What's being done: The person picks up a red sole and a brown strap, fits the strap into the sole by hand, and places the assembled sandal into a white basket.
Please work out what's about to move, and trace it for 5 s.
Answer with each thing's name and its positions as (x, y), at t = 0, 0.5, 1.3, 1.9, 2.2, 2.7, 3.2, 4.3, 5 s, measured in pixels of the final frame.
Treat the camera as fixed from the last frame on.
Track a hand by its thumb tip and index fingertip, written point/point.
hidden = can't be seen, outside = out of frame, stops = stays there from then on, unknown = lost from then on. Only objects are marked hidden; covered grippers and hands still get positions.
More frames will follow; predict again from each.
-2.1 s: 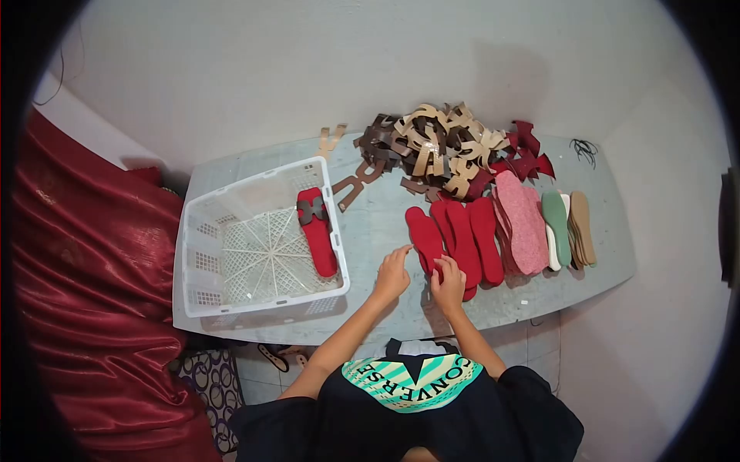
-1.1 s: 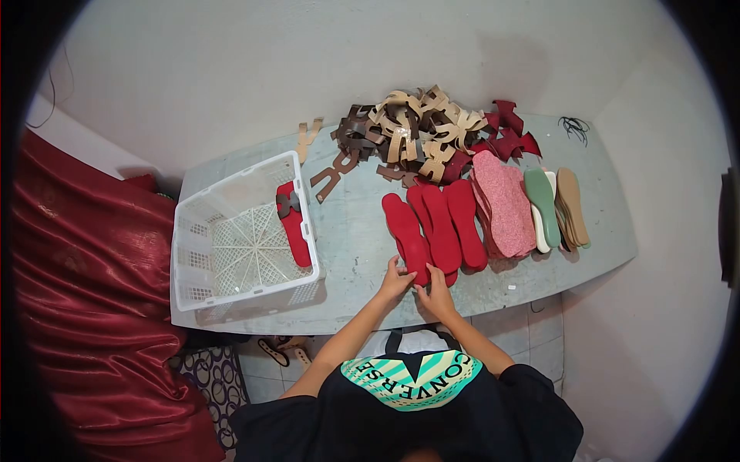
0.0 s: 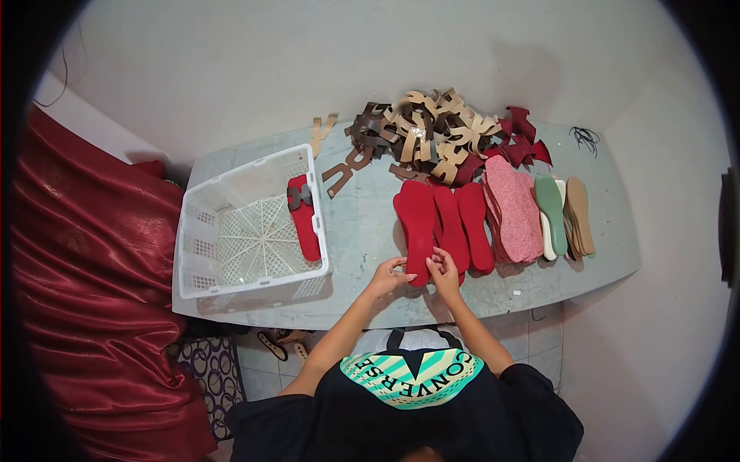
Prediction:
red sole: (419, 231) (402, 206) (393, 196) (395, 196) (400, 193) (403, 196) (415, 205) (402, 224) (403, 228)
brown H-shaped strap: (349, 169) (349, 169) (349, 169) (347, 171) (346, 175) (358, 174) (372, 177) (392, 200) (400, 203)
left hand: (414, 275)/(412, 259) (383, 218)/(379, 211) (356, 185)/(354, 173) (348, 181)/(346, 172) (347, 179)/(345, 170) (357, 164)/(352, 169) (364, 173)/(362, 173) (392, 209)/(382, 206) (378, 219)/(386, 221)
right hand: (428, 260)/(434, 248) (412, 220)/(413, 215) (404, 207)/(405, 204) (406, 206)/(406, 203) (413, 202)/(411, 201) (413, 207)/(413, 206) (421, 223)/(421, 220) (409, 239)/(409, 234) (414, 240)/(410, 237)

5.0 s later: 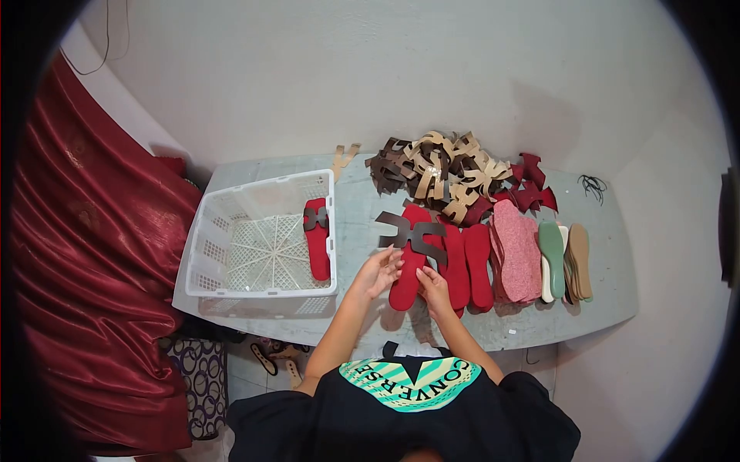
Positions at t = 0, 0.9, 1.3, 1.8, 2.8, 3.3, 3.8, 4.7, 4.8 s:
red sole: (410, 259) (409, 269) (407, 269) (406, 272) (404, 270) (402, 271) stops
brown H-shaped strap: (410, 236) (406, 244) (405, 244) (407, 245) (402, 245) stops
left hand: (389, 247)/(396, 250) (391, 264)/(390, 243) (389, 264)/(395, 247) (390, 264)/(396, 248) (387, 265)/(389, 249) (394, 252)/(370, 224) (393, 252)/(396, 215) (391, 257)/(394, 224) (396, 259)/(392, 219)
right hand: (420, 271)/(417, 268) (420, 283)/(418, 277) (418, 285)/(416, 278) (415, 287)/(414, 280) (417, 285)/(414, 278) (413, 286)/(412, 278) stops

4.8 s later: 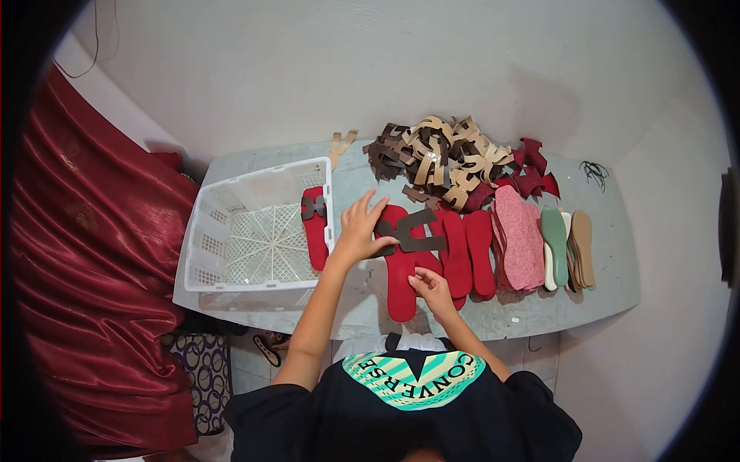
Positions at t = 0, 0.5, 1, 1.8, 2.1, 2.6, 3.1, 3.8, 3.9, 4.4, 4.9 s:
red sole: (400, 263) (400, 264) (399, 264) (405, 251) (405, 238) (406, 235) (399, 259) (404, 278) stops
brown H-shaped strap: (398, 234) (395, 237) (396, 237) (404, 231) (415, 245) (399, 229) (398, 237) (407, 260) stops
left hand: (395, 247)/(391, 207) (395, 261)/(395, 232) (394, 259)/(395, 235) (419, 249)/(403, 231) (441, 261)/(404, 228) (403, 234)/(400, 226) (388, 251)/(392, 239) (396, 271)/(400, 258) (396, 271)/(399, 255) (402, 274)/(403, 255) (406, 274)/(403, 253)
right hand: (411, 279)/(410, 271) (412, 280)/(411, 272) (412, 280)/(410, 271) (414, 276)/(420, 262) (413, 279)/(418, 260) (412, 279)/(414, 262) (483, 237)/(480, 227) (440, 248)/(433, 230) (443, 249)/(435, 231) (445, 245)/(439, 245) (429, 249)/(423, 244)

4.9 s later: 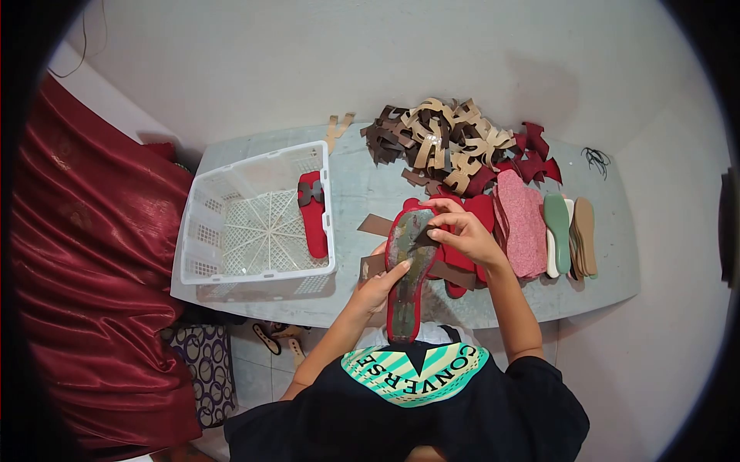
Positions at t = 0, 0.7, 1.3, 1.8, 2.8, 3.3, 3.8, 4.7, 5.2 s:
left hand: (409, 264)/(406, 241) (409, 269)/(403, 244) (410, 266)/(397, 241) (408, 264)/(396, 242) (329, 242)/(384, 230) (388, 242)/(388, 228) (394, 241)/(390, 231) (404, 244)/(408, 233) (408, 247)/(412, 236)
right hand: (433, 237)/(427, 232) (432, 233)/(429, 217) (426, 238)/(426, 236) (424, 236)/(420, 243) (424, 237)/(415, 234) (418, 240)/(411, 237) stops

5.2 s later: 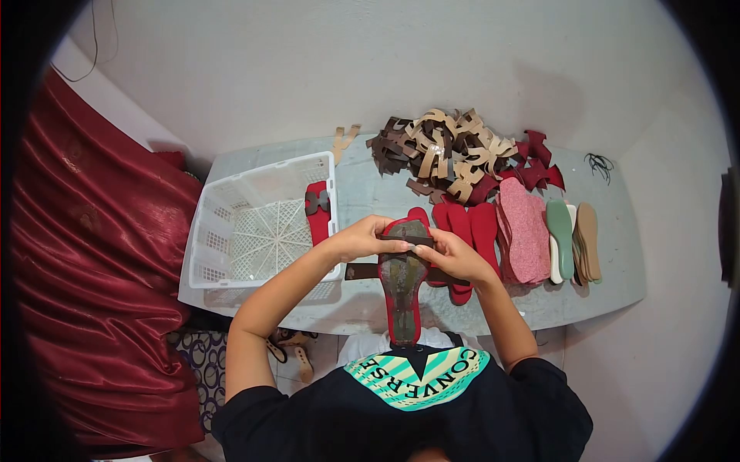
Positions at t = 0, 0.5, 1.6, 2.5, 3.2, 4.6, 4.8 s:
red sole: (404, 280) (403, 280) (399, 262) (414, 242) stops
left hand: (408, 250)/(413, 241) (410, 251)/(411, 249) (396, 233)/(402, 230) (391, 224)/(393, 219) (386, 227)/(387, 224) stops
right hand: (418, 250)/(408, 240) (418, 254)/(407, 241) (474, 216)/(430, 238) (427, 237)/(421, 218) (421, 252)/(408, 230) (420, 259)/(409, 237) (416, 261)/(409, 238)

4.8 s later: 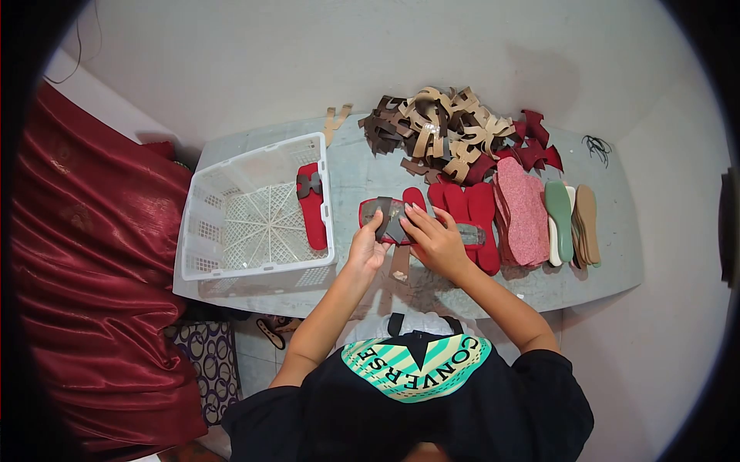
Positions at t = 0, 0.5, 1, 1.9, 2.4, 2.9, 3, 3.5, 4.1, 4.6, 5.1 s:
red sole: (416, 228) (417, 228) (413, 222) (410, 229) (400, 225) (384, 230) (380, 231) (385, 231) (377, 224) (366, 241) (363, 268)
brown H-shaped strap: (392, 223) (394, 224) (390, 222) (391, 229) (381, 226) (366, 233) (362, 235) (366, 235) (358, 232) (357, 253) (359, 279)
left hand: (378, 209)/(383, 208) (377, 213)/(382, 211) (373, 217)/(378, 211) (374, 227)/(379, 220) (367, 225)/(371, 218) (356, 236)/(359, 230) (350, 237)/(353, 231) (353, 236)/(359, 231) (345, 235)/(348, 220) (332, 281)/(326, 261) (336, 289)/(313, 287)
right hand: (414, 245)/(405, 220) (404, 250)/(407, 222) (402, 249)/(413, 230) (403, 241)/(415, 231) (402, 236)/(400, 223) (392, 263)/(373, 247) (386, 266)/(368, 252) (380, 258)/(367, 253) (384, 248)/(370, 247) (382, 264)/(377, 269) (381, 287)/(383, 291)

